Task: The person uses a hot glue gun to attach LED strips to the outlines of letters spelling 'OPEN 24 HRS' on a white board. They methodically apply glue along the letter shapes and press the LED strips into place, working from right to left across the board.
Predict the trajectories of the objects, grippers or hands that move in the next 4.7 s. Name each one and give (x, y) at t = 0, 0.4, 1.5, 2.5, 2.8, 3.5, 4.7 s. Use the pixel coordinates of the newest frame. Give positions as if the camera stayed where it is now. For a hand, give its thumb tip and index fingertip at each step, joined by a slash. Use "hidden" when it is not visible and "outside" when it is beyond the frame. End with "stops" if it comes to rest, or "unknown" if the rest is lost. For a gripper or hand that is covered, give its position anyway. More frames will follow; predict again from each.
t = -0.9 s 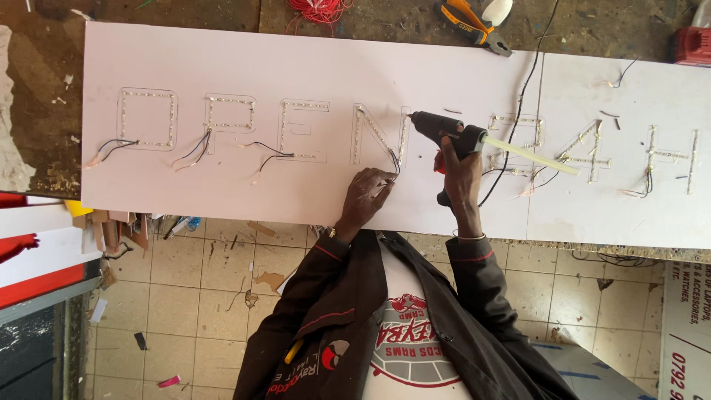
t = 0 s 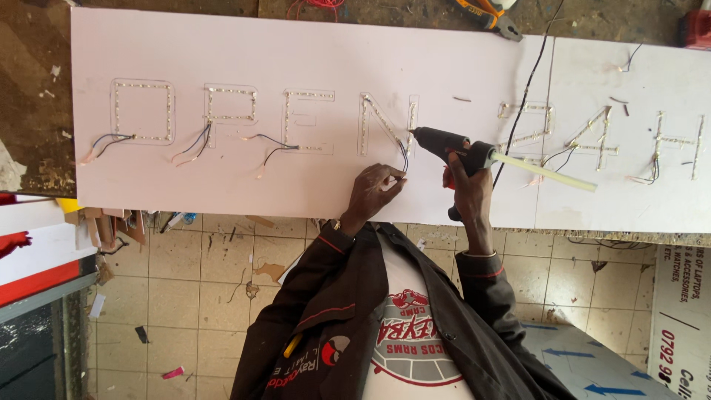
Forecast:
black hot glue gun: (453, 149) (458, 162) (455, 166) (445, 155) (447, 158) (506, 118) (431, 134)
right hand: (451, 153)/(447, 166) (457, 167)/(453, 180) (452, 171)/(454, 178) (441, 162)/(445, 177) (435, 157)/(440, 177) (522, 152)/(479, 141) (426, 141)/(424, 145)

